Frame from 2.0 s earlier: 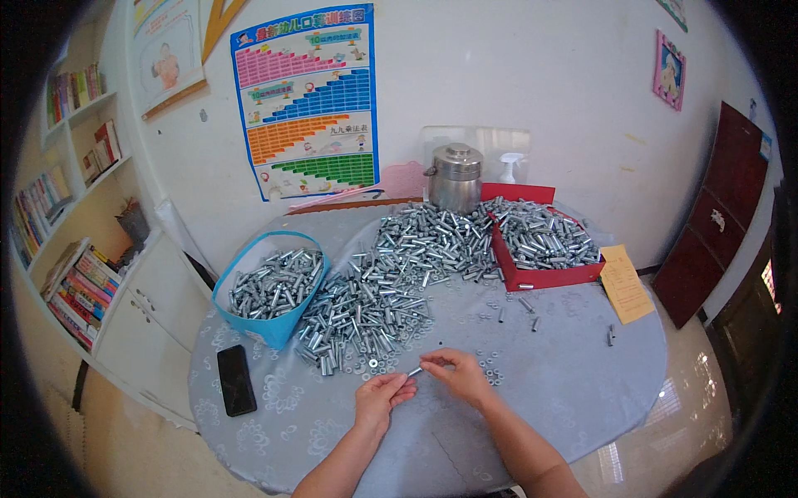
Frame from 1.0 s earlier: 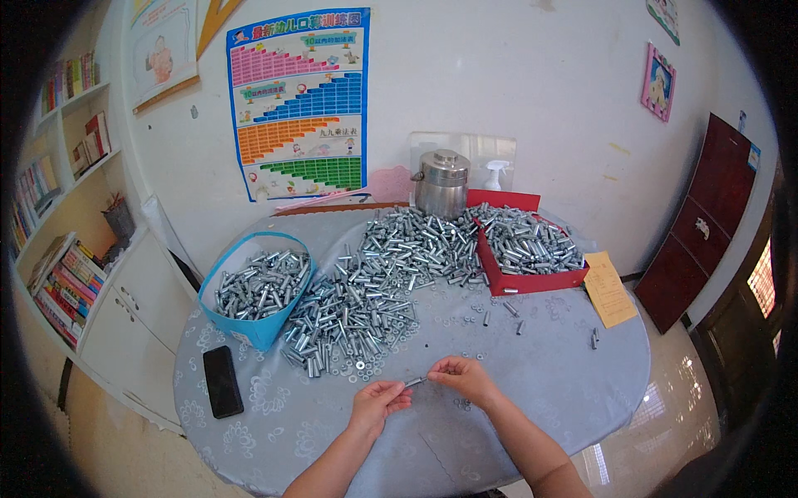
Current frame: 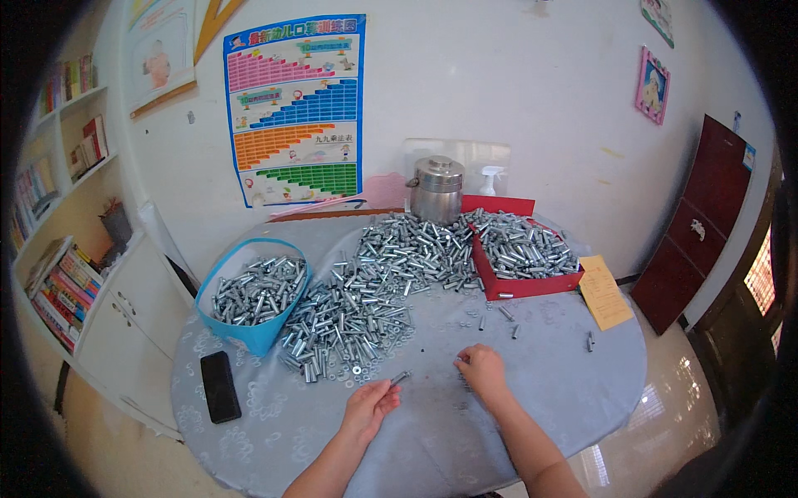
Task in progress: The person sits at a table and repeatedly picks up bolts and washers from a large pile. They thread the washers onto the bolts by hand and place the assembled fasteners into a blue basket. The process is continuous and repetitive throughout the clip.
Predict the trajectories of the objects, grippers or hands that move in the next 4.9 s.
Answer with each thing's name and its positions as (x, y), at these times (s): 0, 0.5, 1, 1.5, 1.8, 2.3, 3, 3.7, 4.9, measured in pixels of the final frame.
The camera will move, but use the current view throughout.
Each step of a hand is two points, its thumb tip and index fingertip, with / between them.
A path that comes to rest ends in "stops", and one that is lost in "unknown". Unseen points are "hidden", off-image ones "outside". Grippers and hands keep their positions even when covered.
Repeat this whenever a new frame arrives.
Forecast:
silver sleeve bolt: hidden hidden hidden hidden hidden hidden (324, 366) (393, 386) (379, 379)
small hex nut: (458, 360) (413, 374) (416, 378) (410, 376) (397, 369) hidden hidden hidden hidden
left hand: (383, 384)/(388, 386) (384, 383)/(387, 386) (388, 385)/(388, 387) (381, 382)/(383, 384) (370, 376)/(370, 377) (262, 295)/(258, 285) (330, 372)/(317, 372) (395, 381)/(392, 388) (386, 385)/(380, 374)
right hand: (456, 363)/(462, 357) (419, 379)/(415, 368) (424, 370)/(421, 379) (423, 373)/(415, 376) (425, 370)/(415, 372) (427, 368)/(417, 370) (423, 373)/(417, 372) (405, 395)/(406, 377) (414, 376)/(411, 368)

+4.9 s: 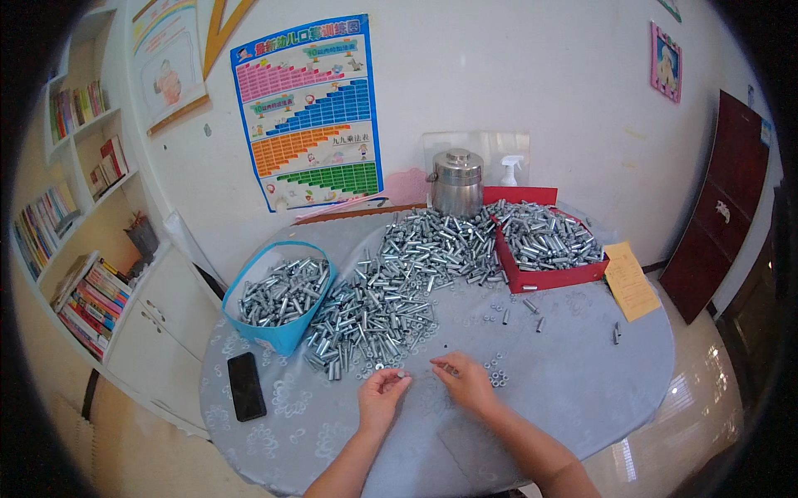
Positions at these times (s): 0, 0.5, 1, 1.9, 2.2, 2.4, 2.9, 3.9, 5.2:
silver sleeve bolt: (401, 375) (383, 371) (405, 377) (416, 380) (416, 378) (415, 378) (407, 375) (412, 377) (417, 377)
cluster of small hex nuts: (495, 372) (495, 372) (495, 372) (495, 372) (488, 372) (474, 366) (461, 337) stops
small metal washer: hidden (423, 347) (416, 378) hidden hidden hidden hidden hidden hidden
left hand: (409, 381)/(403, 370) (380, 367)/(374, 357) (389, 373)/(389, 371) (401, 381)/(403, 379) (400, 380)/(401, 379) (398, 379)/(400, 379) (390, 375)/(393, 376) (397, 377)/(399, 378) (408, 383)/(411, 379)
right hand: (436, 371)/(434, 364) (425, 350)/(433, 345) (424, 377)/(424, 372) (493, 397)/(514, 355) (473, 400)/(498, 354) (457, 380)/(479, 338) (478, 362)/(479, 344) (455, 360)/(457, 355) (456, 355)/(455, 350)

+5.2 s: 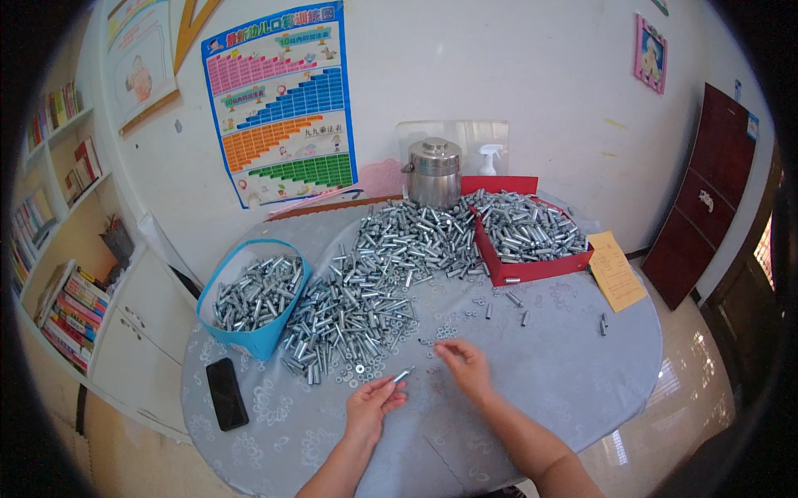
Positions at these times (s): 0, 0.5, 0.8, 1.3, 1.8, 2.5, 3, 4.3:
silver sleeve bolt: (399, 377) (401, 376) (399, 377) (403, 381) (398, 376) (355, 361) hidden hidden
small hex nut: hidden (430, 357) (423, 359) (415, 377) (409, 370) hidden hidden hidden
left hand: (390, 384)/(393, 380) (389, 384)/(393, 380) (386, 383)/(392, 380) (389, 384)/(394, 383) (383, 380)/(388, 381) (343, 365)/(347, 365) (270, 306)/(266, 299) (326, 370)/(317, 370)
right hand: (438, 353)/(437, 348) (432, 361)/(436, 353) (426, 367)/(424, 358) (421, 376)/(419, 371) (425, 366)/(420, 372) (427, 363)/(418, 374) (431, 356)/(423, 365) (426, 364)/(424, 369)

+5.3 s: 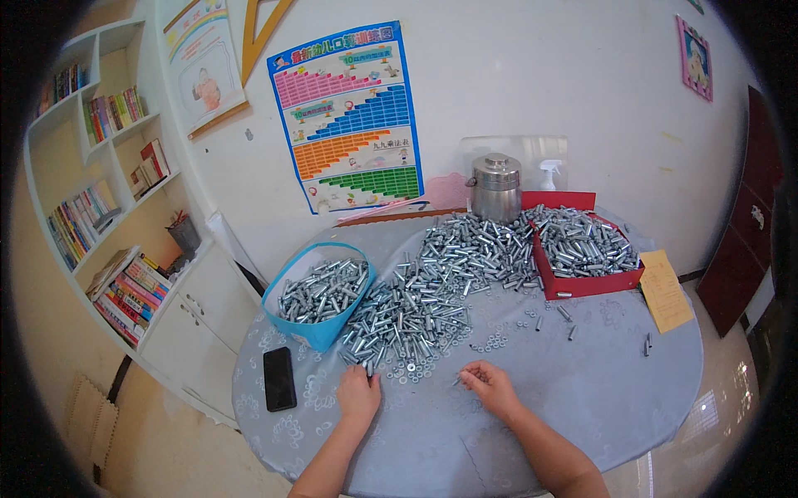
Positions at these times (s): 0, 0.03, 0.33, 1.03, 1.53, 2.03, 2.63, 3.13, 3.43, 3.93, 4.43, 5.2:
silver sleeve bolt: (370, 370) (370, 370) (374, 373) (442, 387) (423, 380) (397, 371) (405, 375) (420, 378) (426, 381) stops
small metal washer: hidden hidden hidden hidden hidden hidden hidden hidden hidden (478, 372) (453, 374) hidden
left hand: (377, 376)/(368, 378) (376, 377)/(366, 379) (379, 378)/(370, 376) (442, 395)/(441, 378) (430, 390)/(423, 367) (393, 373)/(387, 364) (400, 375)/(394, 365) (406, 378)/(408, 374) (414, 384)/(418, 383) stops
right hand: (464, 376)/(463, 374) (464, 376)/(463, 374) (466, 375)/(466, 373) (463, 378)/(460, 375) (477, 369)/(472, 362) (460, 374)/(461, 367) (437, 376)/(443, 371) (437, 382)/(437, 376) (437, 380)/(436, 371) (481, 375)/(485, 370) (457, 374)/(458, 373) (484, 359)/(488, 348)

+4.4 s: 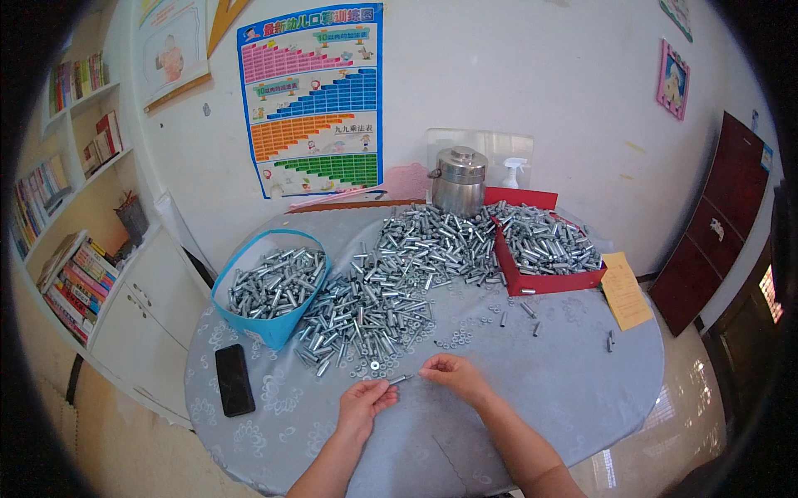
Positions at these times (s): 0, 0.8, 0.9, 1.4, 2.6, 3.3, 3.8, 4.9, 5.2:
small hex nut: hidden hidden (446, 348) (420, 366) (404, 371) (406, 376) hidden hidden hidden
left hand: (383, 384)/(385, 384) (381, 383)/(384, 384) (382, 383)/(385, 384) (381, 383)/(384, 384) (377, 380)/(378, 381) (381, 381)/(381, 381) (280, 292)/(279, 287) (341, 362)/(335, 360) (351, 363)/(344, 362)
right hand: (423, 372)/(423, 370) (449, 355)/(452, 344) (448, 356)/(453, 348) (423, 372)/(423, 363) (420, 370)/(413, 371) (413, 373)/(410, 377) (423, 363)/(416, 369) stops

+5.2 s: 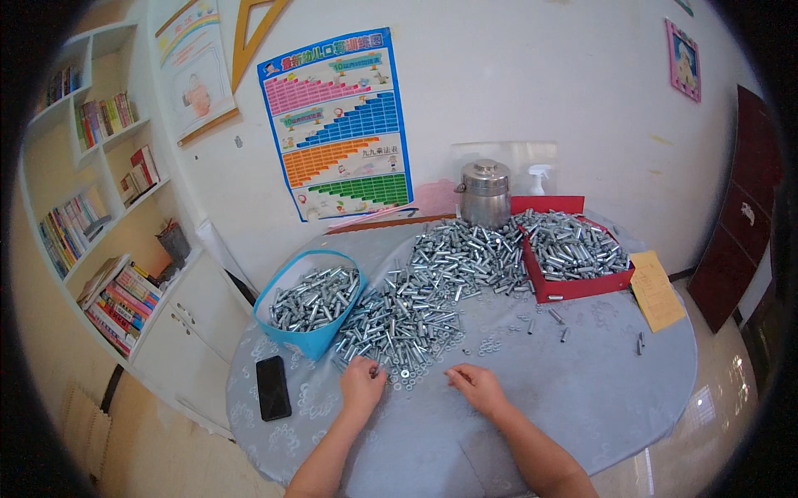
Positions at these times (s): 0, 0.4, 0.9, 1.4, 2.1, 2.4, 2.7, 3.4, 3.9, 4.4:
silver sleeve bolt: (375, 371) (426, 388) (424, 393) (409, 377) (411, 377) (417, 376) (419, 377) (431, 384) stops
small metal washer: hidden hidden hidden hidden hidden (482, 328) (436, 377) (437, 382) hidden hidden
small metal washer: hidden hidden hidden hidden hidden hidden hidden hidden (475, 380) (449, 379)
left hand: (384, 371)/(377, 371) (437, 390)/(431, 385) (437, 393)/(430, 388) (415, 380)/(407, 367) (413, 377)/(408, 365) (406, 373)/(406, 370) (406, 375)/(408, 375) (419, 381)/(425, 383) stops
right hand: (451, 374)/(449, 372) (447, 376)/(443, 367) (440, 385)/(436, 376) (485, 343)/(486, 337) (485, 329)/(490, 322) (485, 330)/(487, 326) (441, 376)/(441, 372) (440, 379)/(437, 373) (479, 381)/(484, 374) (452, 378)/(453, 376)

